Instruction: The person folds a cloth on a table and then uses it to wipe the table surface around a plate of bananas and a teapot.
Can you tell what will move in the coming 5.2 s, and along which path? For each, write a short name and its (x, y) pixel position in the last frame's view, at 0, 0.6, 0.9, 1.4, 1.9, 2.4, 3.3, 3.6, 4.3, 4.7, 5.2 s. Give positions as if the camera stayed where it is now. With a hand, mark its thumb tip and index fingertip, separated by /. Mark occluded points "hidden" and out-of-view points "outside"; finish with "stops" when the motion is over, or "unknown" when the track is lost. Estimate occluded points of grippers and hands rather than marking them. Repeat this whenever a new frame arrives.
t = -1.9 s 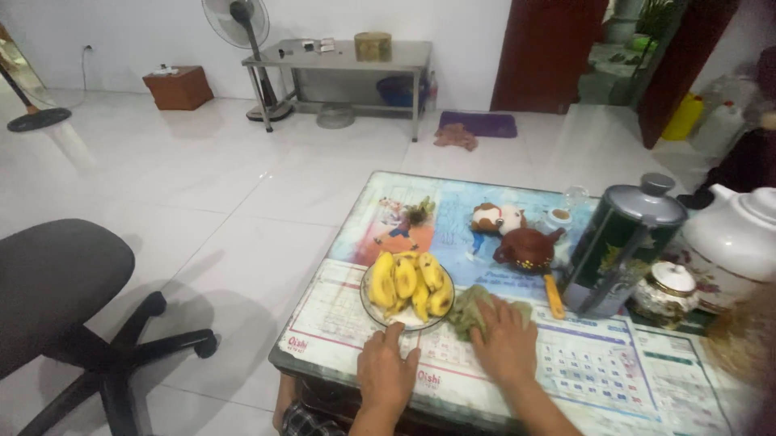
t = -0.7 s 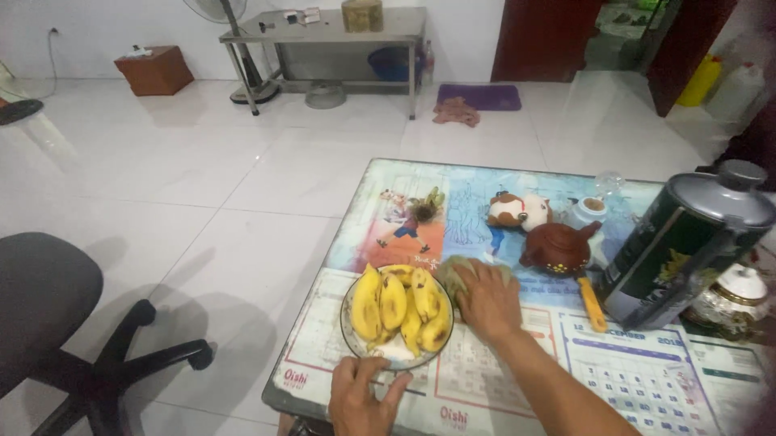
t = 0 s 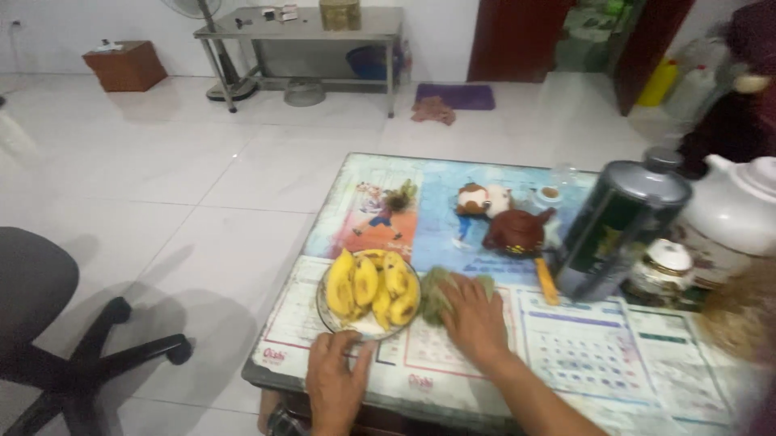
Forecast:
green cloth: (455, 297) (453, 293) (438, 259) (452, 359) (449, 274) (448, 327) (465, 359) (451, 369) (351, 344) (348, 291) (380, 232)
plate of bananas: (369, 294) (369, 294) (369, 294) (369, 294) (369, 294) (369, 294) (405, 287) (432, 281) stops
left hand: (372, 346)/(354, 338) (361, 332)/(353, 335) (361, 339)/(354, 337) (360, 341)/(351, 340) (359, 334)/(352, 332) (341, 326)/(311, 318) (377, 318)/(353, 301) (408, 312)/(383, 292) (363, 343)/(347, 326) (374, 310)/(362, 277) (399, 248)/(399, 223)
right hand: (443, 311)/(442, 278) (439, 307)/(439, 275) (428, 271)/(432, 245) (444, 384)/(437, 336) (439, 289)/(443, 259) (438, 347)/(439, 307) (455, 389)/(457, 337) (439, 401)/(440, 348) (387, 356)/(391, 329) (465, 366)/(468, 321) (482, 362)/(483, 329)

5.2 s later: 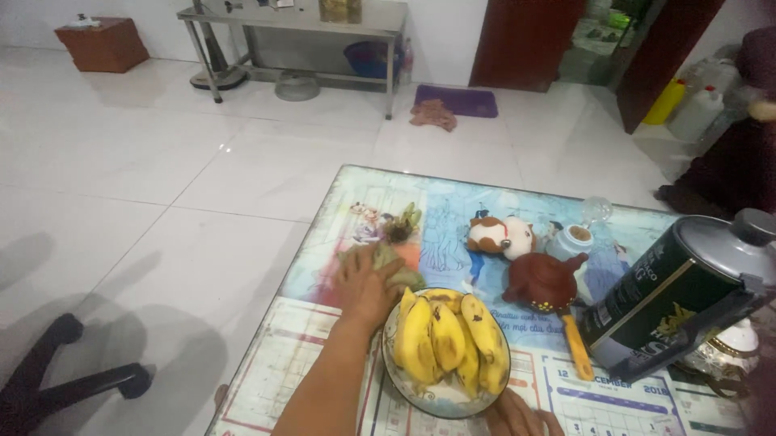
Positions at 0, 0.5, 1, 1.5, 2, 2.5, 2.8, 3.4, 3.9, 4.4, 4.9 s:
green cloth: (380, 269) (343, 314) (317, 336) (326, 258) (329, 383) (355, 271) (365, 260) (337, 392) (337, 305) (330, 352) (332, 419)
plate of bananas: (446, 351) (446, 351) (446, 351) (446, 351) (446, 351) (446, 351) (446, 351) (446, 351) (446, 351) (446, 351) (418, 326)
left hand: (401, 289)/(403, 259) (372, 341)/(367, 311) (337, 356)/(333, 323) (346, 270)/(343, 249) (348, 418)/(342, 368) (373, 289)/(374, 263) (381, 278)/(382, 254) (362, 418)/(354, 381) (358, 319)/(356, 290) (351, 378)/(348, 345) outside/(350, 401)
right hand: (491, 424)/(493, 383) outside/(486, 377) (473, 432)/(477, 376) (480, 418)/(490, 378) outside/(485, 387) (477, 423)/(486, 377) (482, 430)/(488, 385) outside/(486, 394) outside/(484, 380) (477, 425)/(505, 368) (439, 381)/(479, 320)

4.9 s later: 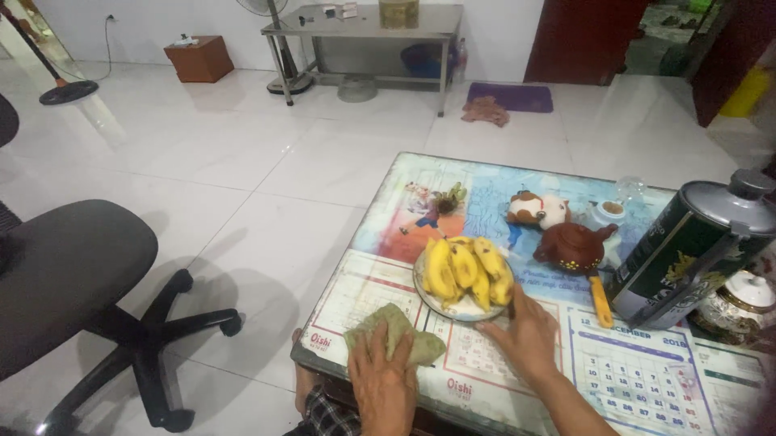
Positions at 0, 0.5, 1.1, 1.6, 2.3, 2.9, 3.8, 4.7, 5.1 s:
green cloth: (393, 339) (461, 355) (519, 308) (496, 356) (535, 330) (525, 314) (437, 365) (509, 365) (511, 361)
left hand: (411, 370)/(407, 327) (488, 383)/(462, 332) (454, 390)/(410, 320) (455, 425)/(409, 322) (453, 421)/(406, 322) (454, 413)/(409, 317) (438, 413)/(404, 326) (455, 420)/(415, 326) (454, 417)/(418, 324)
right hand: (479, 328)/(516, 281) (490, 338)/(515, 302) (507, 312)/(511, 285) (487, 375)/(496, 333) (527, 345)/(531, 312) (518, 319)/(528, 290) (428, 382)/(430, 345) (500, 375)/(510, 337) (505, 371)/(515, 333)

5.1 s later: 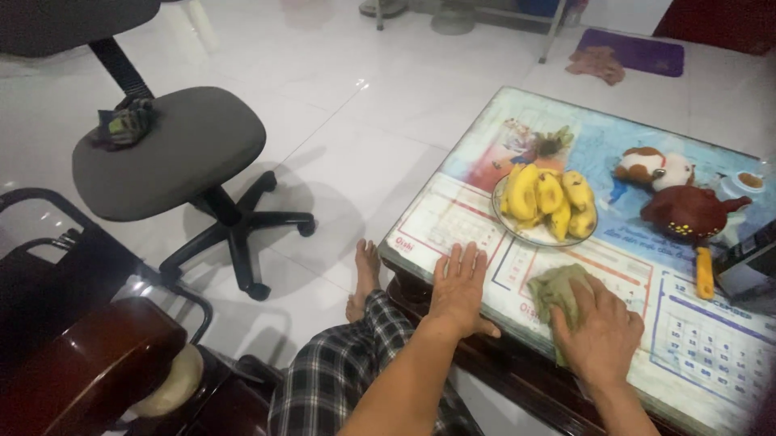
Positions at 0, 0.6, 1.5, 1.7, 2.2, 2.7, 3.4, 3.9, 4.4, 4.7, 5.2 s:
green cloth: (564, 305) (560, 303) (515, 294) (500, 289) (599, 273) (542, 303) (561, 296) (556, 329) (551, 325) (513, 329) (622, 255)
left hand: (495, 338)/(479, 251) (491, 338)/(477, 252) (488, 332)/(477, 250) (486, 336)/(473, 251) (488, 339)/(472, 251) (485, 340)/(469, 251) (487, 339)/(473, 252) (488, 343)/(474, 254) (487, 337)/(472, 251) (479, 338)/(473, 253) (467, 288)/(470, 263)
right hand: (555, 312)/(575, 281) (550, 311)/(571, 283) (507, 302)/(525, 270) (488, 293)/(505, 265) (590, 276)/(610, 252) (531, 312)/(549, 280) (554, 306)/(561, 273) (550, 340)/(566, 305) (536, 324)/(536, 304) (512, 351)/(507, 307) (612, 255)/(631, 233)

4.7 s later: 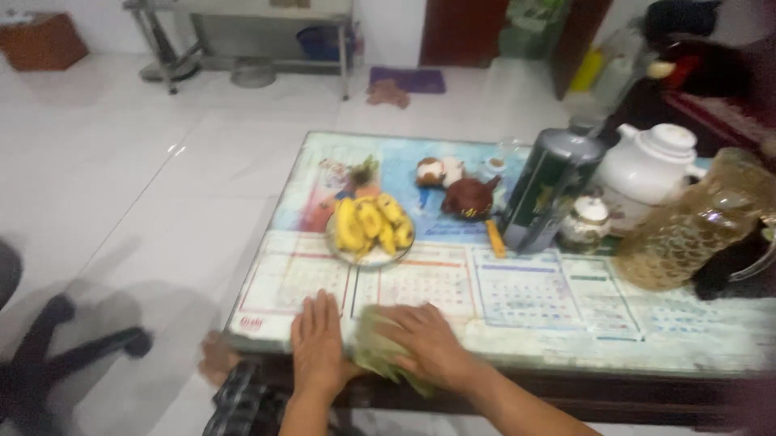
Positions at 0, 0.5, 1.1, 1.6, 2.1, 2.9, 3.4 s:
green cloth: (388, 344) (447, 239) (422, 329) (350, 303) (355, 317) (358, 299) (383, 303)
left hand: (365, 369)/(330, 292) (343, 323)/(333, 300) (363, 365)/(332, 294) (361, 360)/(319, 293) (363, 344)/(307, 291) (362, 330)/(306, 282) (343, 329)/(307, 280)
right hand: (396, 365)/(377, 327) (441, 242)/(447, 220) (422, 345)/(422, 307) (346, 314)/(345, 279) (358, 330)/(347, 292) (364, 312)/(351, 275) (360, 303)/(348, 271)

